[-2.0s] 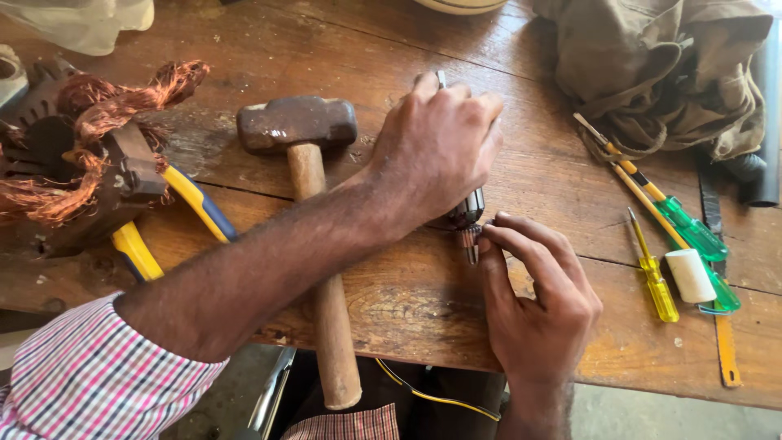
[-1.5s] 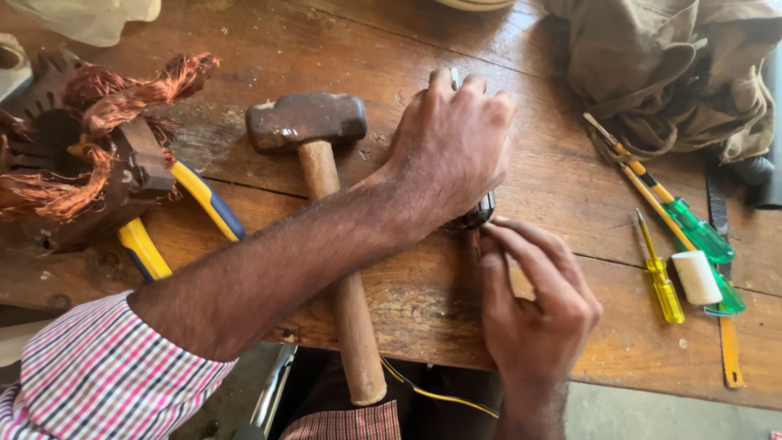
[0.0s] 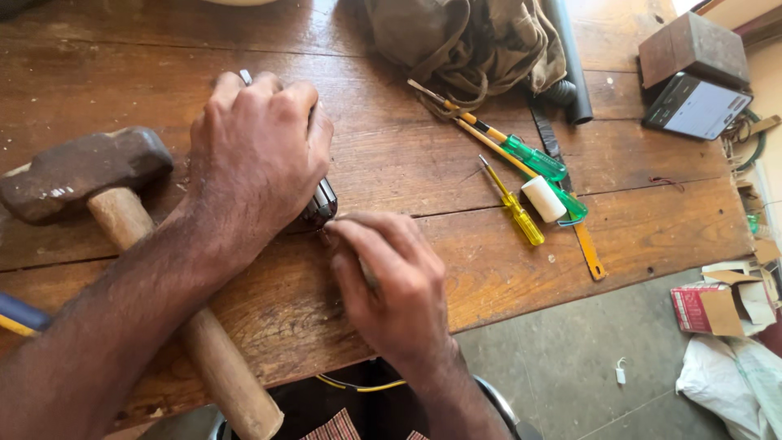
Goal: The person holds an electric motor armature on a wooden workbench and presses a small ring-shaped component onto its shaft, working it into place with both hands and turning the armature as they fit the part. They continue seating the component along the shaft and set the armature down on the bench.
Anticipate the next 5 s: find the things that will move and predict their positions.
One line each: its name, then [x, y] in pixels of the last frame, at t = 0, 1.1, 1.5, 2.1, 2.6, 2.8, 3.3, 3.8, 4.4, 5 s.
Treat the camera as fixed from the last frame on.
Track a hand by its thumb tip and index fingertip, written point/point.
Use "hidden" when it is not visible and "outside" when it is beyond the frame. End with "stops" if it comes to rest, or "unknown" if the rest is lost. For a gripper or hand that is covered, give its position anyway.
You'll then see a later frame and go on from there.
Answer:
electric motor armature: [301, 178] [302, 179] [303, 180] [301, 181] [300, 183] [301, 183] [301, 183] [305, 185] [319, 177] [319, 177]
small dark flat piece: hidden hidden hidden hidden hidden hidden hidden [365, 209] [366, 218] [356, 223]
left hand: [323, 111]/[299, 113] [324, 112]/[299, 112] [324, 115]/[297, 113] [321, 116]/[295, 118] [321, 115]/[294, 113] [320, 117]/[293, 115] [322, 117]/[295, 116] [318, 118]/[293, 113] [346, 113]/[337, 102] [344, 120]/[339, 103]
right hand: [347, 245]/[345, 217] [347, 246]/[342, 219] [348, 242]/[346, 215] [345, 248]/[342, 222] [342, 247]/[336, 220] [342, 247]/[336, 221] [349, 240]/[344, 217] [374, 220]/[373, 202] [373, 233]/[375, 214] [363, 229]/[365, 205]

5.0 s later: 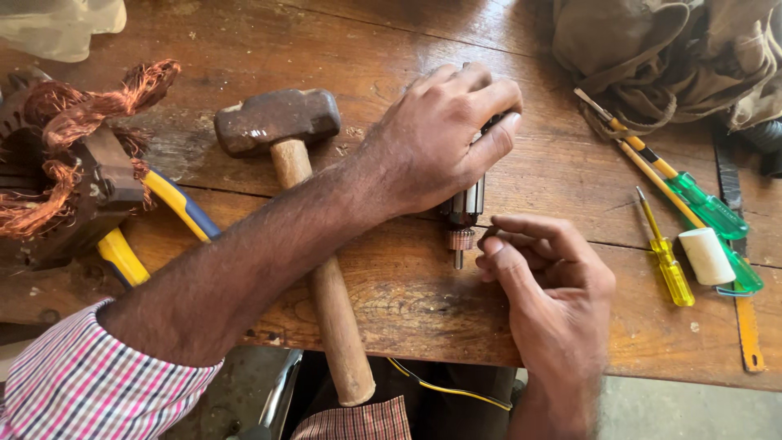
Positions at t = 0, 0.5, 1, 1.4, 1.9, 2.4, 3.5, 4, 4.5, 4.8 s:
electric motor armature: [463, 180] [463, 178] [462, 180] [463, 180] [460, 179] [447, 182] [449, 190] stops
small dark flat piece: [487, 236] [473, 223] [471, 224] [473, 232] [479, 233] [481, 230] [468, 237] [463, 240] [459, 236] [457, 249]
left hand: [511, 128]/[507, 108] [513, 130]/[506, 107] [516, 131]/[503, 111] [514, 130]/[504, 110] [510, 128]/[503, 109] [502, 113]/[480, 103] [502, 123]/[489, 118] [503, 123]/[491, 118] [498, 126]/[489, 118] [494, 122]/[482, 115]
right hand: [495, 244]/[501, 220] [477, 231]/[482, 218] [477, 236]/[483, 224] [477, 237]/[483, 226] [486, 240]/[492, 231] [489, 241]/[496, 216] [476, 252]/[474, 235] [472, 258]/[471, 241] [466, 253]/[469, 242] [462, 256]/[471, 243]

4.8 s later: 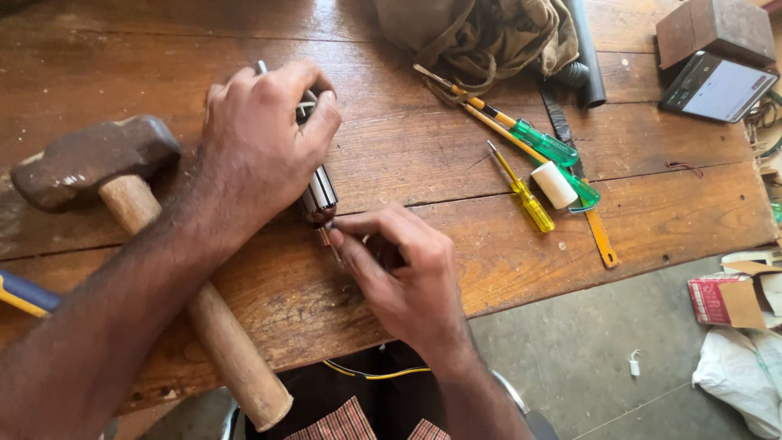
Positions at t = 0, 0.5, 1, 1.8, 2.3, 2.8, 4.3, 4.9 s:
electric motor armature: [310, 175] [309, 173] [305, 169] [312, 163] [319, 162] stops
small dark flat piece: [330, 226] [338, 229] [345, 231] hidden hidden hidden [378, 195] hidden
right hand: [337, 231]/[341, 217] [343, 223]/[348, 214] [350, 239]/[339, 202] [349, 216]/[355, 192] [361, 223]/[360, 196] [362, 219]/[367, 198] [382, 199]/[389, 181] [371, 214]/[362, 192]

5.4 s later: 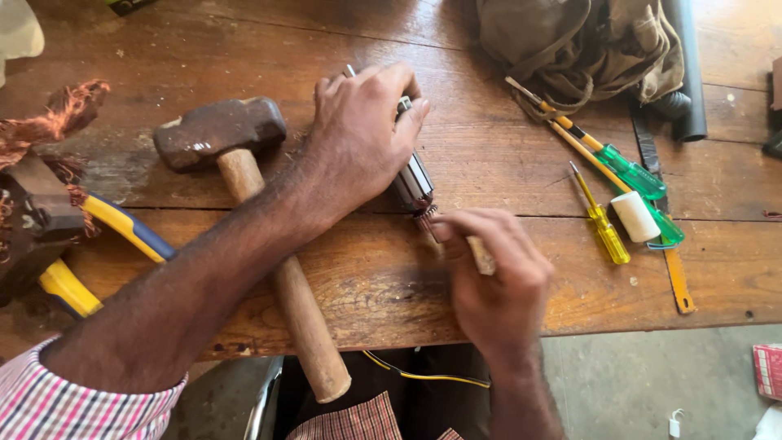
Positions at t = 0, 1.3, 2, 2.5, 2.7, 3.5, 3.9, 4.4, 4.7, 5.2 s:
electric motor armature: [406, 170] [415, 175] [416, 175] [415, 175] [416, 175] [415, 175] [416, 174] [416, 174] [416, 176] [436, 166]
small dark flat piece: hidden [443, 210] [445, 213] [448, 209] [446, 210] [476, 207] [445, 209] [446, 210] [442, 211] [490, 206]
left hand: [425, 105]/[411, 107] [442, 124]/[424, 109] [442, 124]/[424, 106] [439, 121]/[423, 111] [438, 121]/[422, 108] [445, 121]/[426, 108] [446, 128]/[426, 114] [445, 124]/[427, 109] [444, 124]/[429, 110] [464, 130]/[440, 106]
right hand: [450, 223]/[457, 211] [443, 215]/[454, 200] [452, 223]/[457, 206] [455, 221]/[457, 202] [453, 222]/[456, 206] [486, 213]/[490, 201] [454, 218]/[459, 203] [454, 219]/[454, 205] [453, 221]/[455, 206] [503, 211]/[504, 201]

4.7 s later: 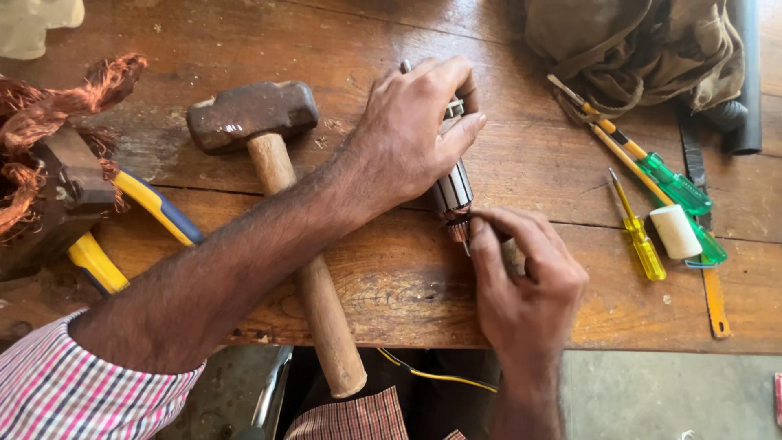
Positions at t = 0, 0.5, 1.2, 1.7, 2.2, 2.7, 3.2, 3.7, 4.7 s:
electric motor armature: [447, 176] [470, 167] stops
small dark flat piece: [473, 215] [524, 213] [490, 215] [506, 219] [520, 223] [534, 226] [546, 233] [521, 220] [491, 217]
left hand: [482, 124]/[467, 107] [504, 131]/[480, 104] [496, 143]/[470, 105] [493, 144]/[472, 106] [491, 140]/[472, 107] [492, 143]/[470, 106] [491, 142]/[469, 104] [493, 143]/[470, 106] [490, 133]/[472, 101]
right hand: [484, 227]/[488, 211] [538, 220]/[540, 209] [502, 221]/[505, 204] [500, 220]/[507, 200] [502, 224]/[509, 203] [555, 225]/[550, 216] [571, 231]/[568, 224] [531, 246]/[543, 220] [508, 229]/[503, 203]

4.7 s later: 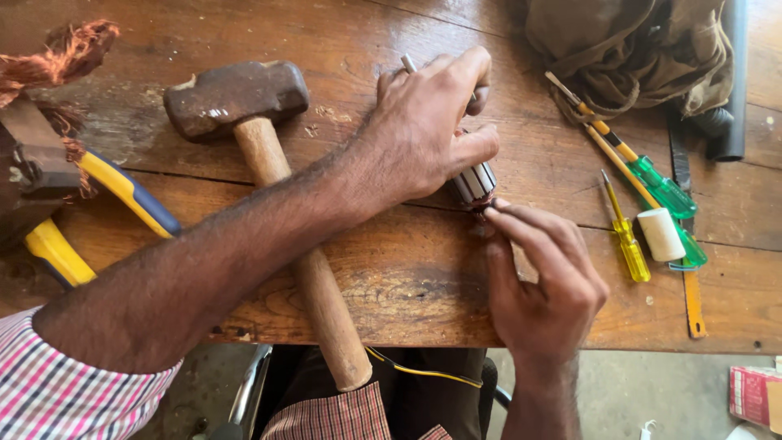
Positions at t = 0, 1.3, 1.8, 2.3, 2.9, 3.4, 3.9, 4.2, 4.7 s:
left hand: [488, 129]/[471, 95] [482, 141]/[458, 110] stops
right hand: [503, 229]/[500, 202] [502, 231]/[510, 205] [504, 236]/[511, 208] [507, 232]/[518, 208] [504, 236]/[513, 211] [501, 232]/[508, 212] [503, 234]/[509, 215] [507, 230]/[516, 213] [508, 233]/[520, 212]

